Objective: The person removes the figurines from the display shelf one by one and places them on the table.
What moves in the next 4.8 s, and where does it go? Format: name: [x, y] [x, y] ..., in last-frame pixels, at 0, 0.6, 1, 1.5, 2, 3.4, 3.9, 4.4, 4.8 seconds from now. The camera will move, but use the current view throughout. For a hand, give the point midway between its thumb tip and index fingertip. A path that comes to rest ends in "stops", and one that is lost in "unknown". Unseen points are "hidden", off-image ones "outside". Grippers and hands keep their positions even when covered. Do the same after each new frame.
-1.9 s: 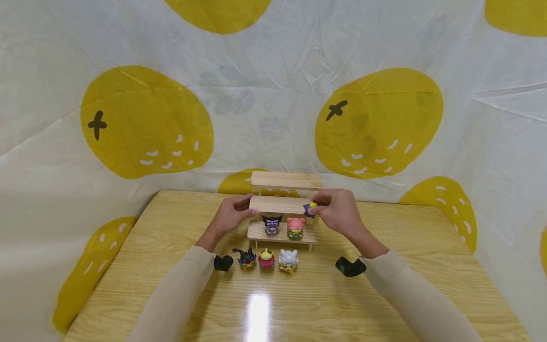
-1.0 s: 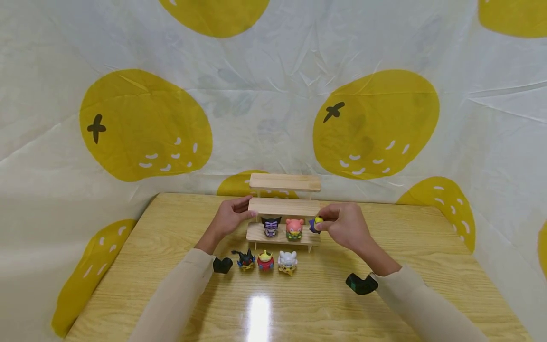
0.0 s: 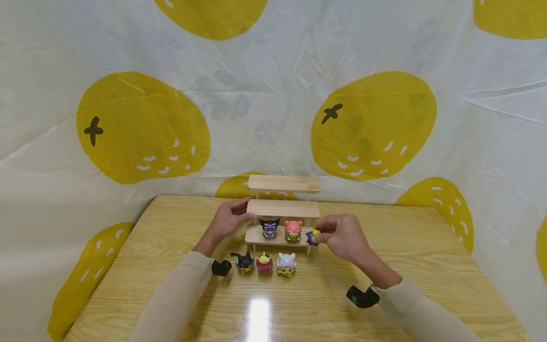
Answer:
blue and yellow figurine: [313, 237] [312, 244] [311, 247] [310, 253] [309, 257] [309, 266] stops
right hand: [319, 235] [317, 242] [316, 247] [315, 252] [315, 256] [314, 266] [312, 269] stops

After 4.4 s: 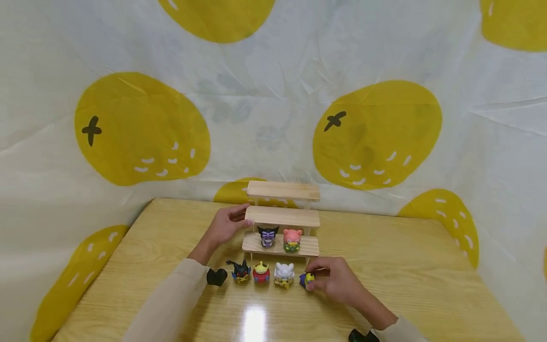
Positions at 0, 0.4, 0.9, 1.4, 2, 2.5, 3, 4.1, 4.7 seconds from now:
pink and green figurine: [292, 239] [292, 239] [292, 239] [292, 239] [292, 239] [292, 239] [295, 237] [302, 238] [307, 241]
right hand: [310, 282] [310, 283] [311, 281] [311, 250] [297, 238] [294, 239] [296, 237] [304, 239] [309, 241]

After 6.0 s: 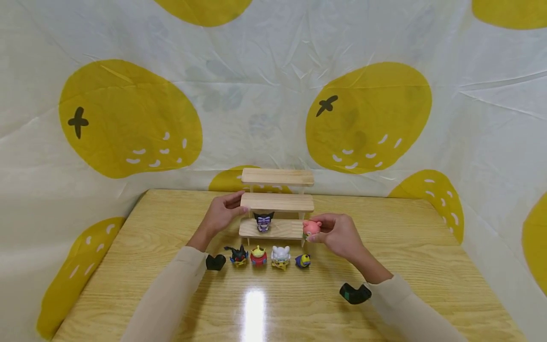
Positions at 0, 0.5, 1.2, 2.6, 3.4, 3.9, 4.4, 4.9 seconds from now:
pink and green figurine: [311, 230] [316, 233] [320, 236] [324, 243] [326, 249] [325, 251] stops
right hand: [314, 232] [317, 233] [320, 237] [325, 244] [326, 250] [326, 252] [326, 254] [327, 257]

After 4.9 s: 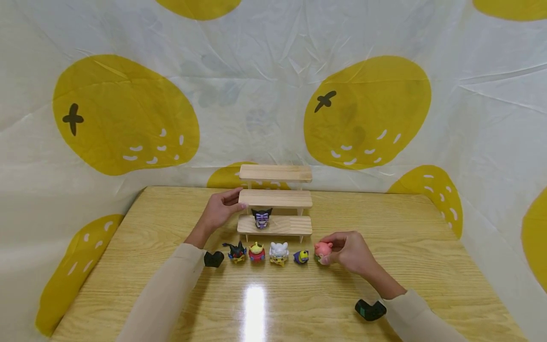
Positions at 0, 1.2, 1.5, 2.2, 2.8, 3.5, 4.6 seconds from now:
right hand: [325, 253] [328, 246] [326, 239] [310, 230] [293, 224] [275, 216] [263, 218]

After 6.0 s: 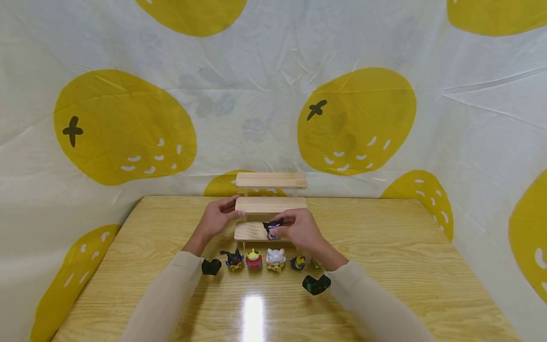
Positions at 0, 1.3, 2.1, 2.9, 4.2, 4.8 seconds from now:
purple figurine with black ears: [273, 230] [296, 232] [307, 232] [317, 232] [332, 236] [337, 239]
right hand: [275, 228] [300, 230] [311, 231] [322, 229] [337, 233] [343, 235]

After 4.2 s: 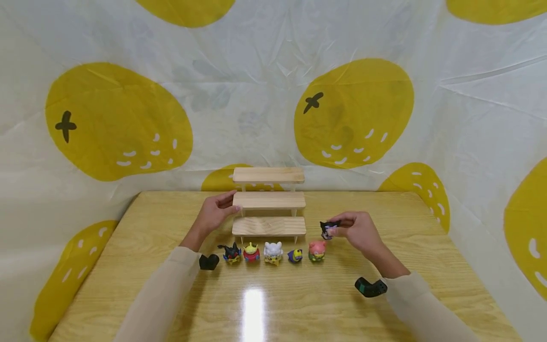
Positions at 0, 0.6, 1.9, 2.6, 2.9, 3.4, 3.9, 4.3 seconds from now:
purple figurine with black ears: [329, 230] [334, 232] [338, 240] [340, 244] [341, 246] stops
right hand: [334, 227] [339, 229] [342, 237] [344, 241] [345, 242] stops

